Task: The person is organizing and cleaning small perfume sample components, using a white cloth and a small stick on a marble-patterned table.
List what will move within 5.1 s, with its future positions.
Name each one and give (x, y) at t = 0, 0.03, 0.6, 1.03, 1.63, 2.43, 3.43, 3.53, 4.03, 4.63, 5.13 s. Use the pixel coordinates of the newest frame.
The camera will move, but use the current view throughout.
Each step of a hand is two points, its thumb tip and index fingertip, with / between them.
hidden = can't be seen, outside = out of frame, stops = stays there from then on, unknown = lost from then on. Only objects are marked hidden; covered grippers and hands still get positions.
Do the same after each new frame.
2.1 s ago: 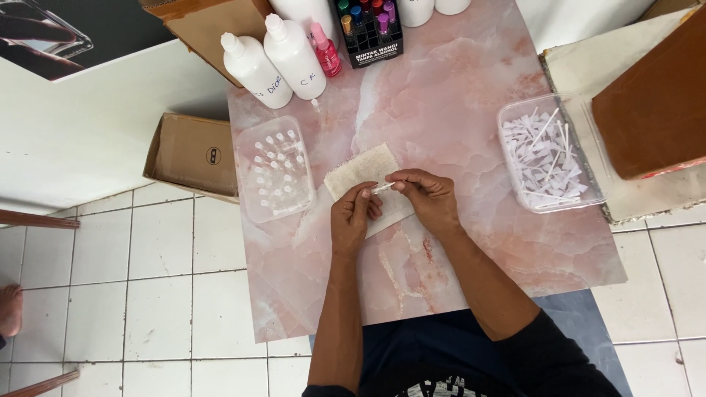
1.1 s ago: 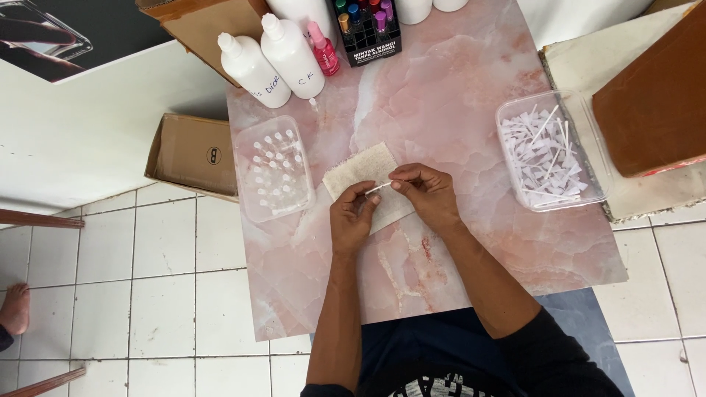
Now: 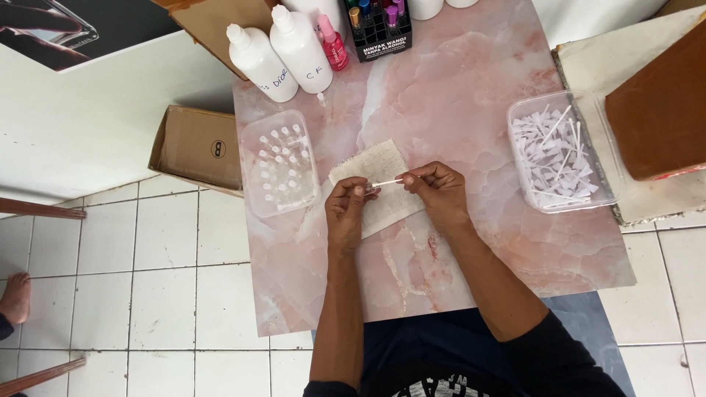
small clear sample vial: (368, 187) (369, 188) (366, 189) (372, 188) (375, 191) (380, 191) (377, 191) (378, 191) (379, 194) (377, 188) (381, 194)
left hand: (361, 185)/(366, 180) (362, 186)/(365, 181) (377, 193)/(368, 183) (367, 181)/(377, 182) (388, 195)/(377, 184) (390, 197)/(382, 183) (382, 194)/(380, 182) (384, 195)/(381, 181) (388, 197)/(378, 188) (384, 195)/(378, 183) (389, 198)/(379, 189)
right hand: (401, 176)/(408, 173) (401, 176)/(408, 173) (387, 187)/(391, 181) (393, 183)/(395, 176) (398, 179)/(402, 178) (395, 179)/(397, 177) (387, 191)/(390, 186) (384, 193)/(387, 190) (387, 188)/(388, 186) stops

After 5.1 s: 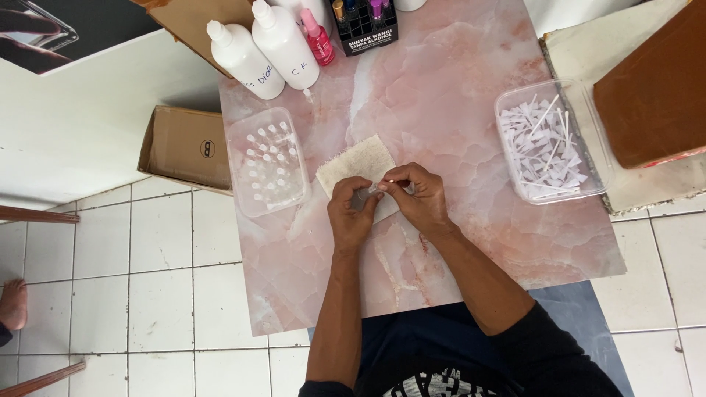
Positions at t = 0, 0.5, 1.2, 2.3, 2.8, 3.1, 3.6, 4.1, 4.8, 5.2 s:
white cotton swab: (385, 183) (381, 182) (378, 182) (367, 182) (367, 182) (370, 188) (368, 184) (370, 180) (374, 183) (376, 184)
small clear sample vial: (373, 189) (370, 186) (366, 188) (356, 184) (351, 185) (359, 190) (357, 187) (359, 180) (358, 189) (357, 189)
left hand: (381, 193)/(370, 184) (378, 188)/(372, 177) (378, 193)/(369, 175) (352, 189)/(334, 163) (342, 184)/(348, 177) (354, 182)/(363, 188) (356, 185)/(362, 175) (360, 189)/(345, 165) (348, 181)/(363, 189) (356, 185)/(351, 165)
right hand: (377, 184)/(383, 181) (386, 175)/(392, 174) (387, 173)/(390, 168) (380, 182)/(375, 183) (383, 181)/(378, 183) (380, 186)/(376, 188) (381, 182)/(375, 185) stops

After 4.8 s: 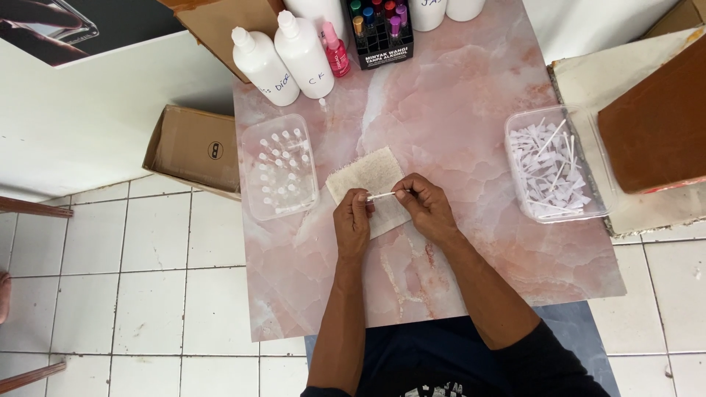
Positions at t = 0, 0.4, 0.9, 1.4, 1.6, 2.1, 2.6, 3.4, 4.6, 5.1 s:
white cotton swab: (384, 194) (387, 195) (383, 192) (385, 199) (384, 195) (385, 195) (387, 193) (391, 197) (422, 176) (422, 176)
left hand: (359, 190)/(373, 199) (367, 195)/(363, 175) (369, 196)/(373, 185) (363, 193)/(376, 202) (370, 201)/(360, 177) (373, 197)/(375, 188) (383, 200)/(377, 186) (387, 202)/(383, 188) (380, 197)/(372, 181) (399, 196)/(399, 192)
right hand: (397, 190)/(393, 195) (394, 192)/(389, 195) (397, 188)/(391, 191) (394, 192)/(390, 197) (396, 188)/(390, 192) (398, 188)/(392, 190) (398, 187)/(393, 189) (388, 194)/(381, 193) (390, 195)/(388, 194) (430, 195)/(425, 194)

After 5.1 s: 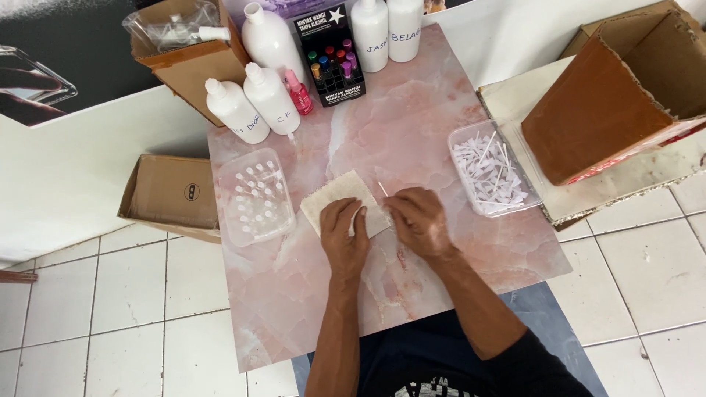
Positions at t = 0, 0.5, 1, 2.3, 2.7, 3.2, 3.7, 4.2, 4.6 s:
tiny white vial cap: hidden hidden hidden (386, 181) (340, 193) (344, 192) hidden hidden hidden
left hand: (362, 206)/(361, 202) (479, 188)/(485, 170) (475, 188)/(478, 165) (387, 195)/(382, 174) (342, 204)/(332, 190) (356, 213)/(337, 204) (352, 209)/(347, 201) (351, 217)/(342, 207) (352, 214)/(348, 205)
right hand: (389, 203)/(384, 202) (484, 187)/(485, 176) (489, 191)/(485, 181) (390, 184)/(390, 170) (339, 195)/(338, 188) (342, 196)/(339, 186) (345, 202)/(336, 199) (344, 209)/(337, 209) (345, 209)/(340, 211)

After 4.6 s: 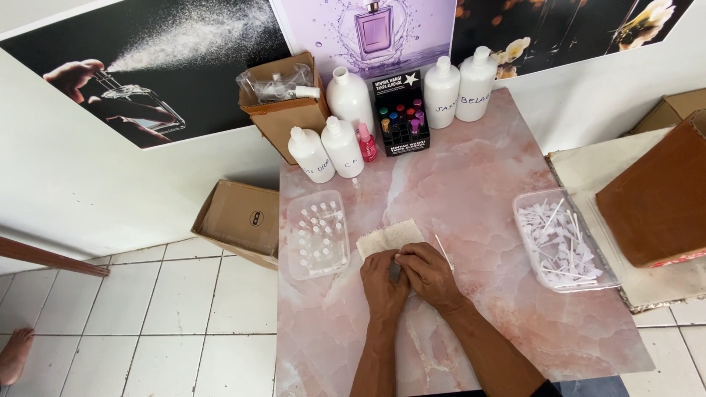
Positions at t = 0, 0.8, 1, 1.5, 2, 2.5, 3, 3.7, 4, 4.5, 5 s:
small clear sample vial: (396, 258) (394, 259) (395, 259) (394, 258) (394, 258) (394, 259) (372, 248) (338, 232) (325, 246) hidden hidden
tiny white vial cap: hidden hidden hidden hidden hidden hidden hidden (331, 230) (319, 245) hidden hidden
left hand: (405, 263)/(401, 253) (404, 263)/(400, 255) (404, 264)/(400, 253) (403, 264)/(396, 254) (403, 264)/(396, 254) (402, 263)/(396, 256) (406, 261)/(400, 251) (296, 253)/(292, 248) (303, 256)/(300, 250) (307, 258)/(306, 251) (310, 257)/(309, 250)
right hand: (401, 259)/(396, 260) (400, 256)/(395, 258) (400, 256)/(394, 256) (400, 258)/(394, 254) (399, 260)/(395, 257) (397, 259)/(396, 258) (401, 255)/(398, 254) (330, 237)/(329, 226) (328, 246)/(320, 242) (333, 251)/(326, 250) (335, 255)/(325, 253)

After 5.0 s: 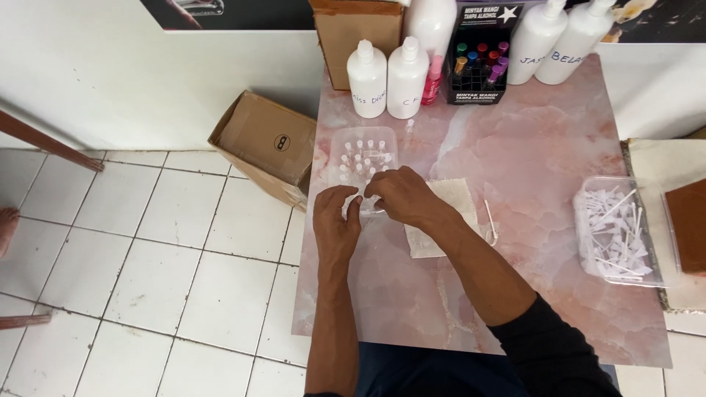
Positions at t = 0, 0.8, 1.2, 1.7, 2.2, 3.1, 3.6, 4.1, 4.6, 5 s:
small clear glass bottle: hidden hidden hidden hidden hidden hidden (659, 173) (447, 203) (454, 204) (448, 209)
left hand: (357, 198)/(358, 191) (646, 205)/(656, 205) outside outside outside outside (661, 176)/(663, 153) (452, 209)/(447, 195) (461, 208)/(451, 196) (460, 210)/(455, 197)
right hand: (379, 202)/(369, 198) outside outside outside outside outside (685, 166)/(676, 157) (454, 193)/(445, 189) (461, 197)/(466, 182) (467, 199)/(473, 199)

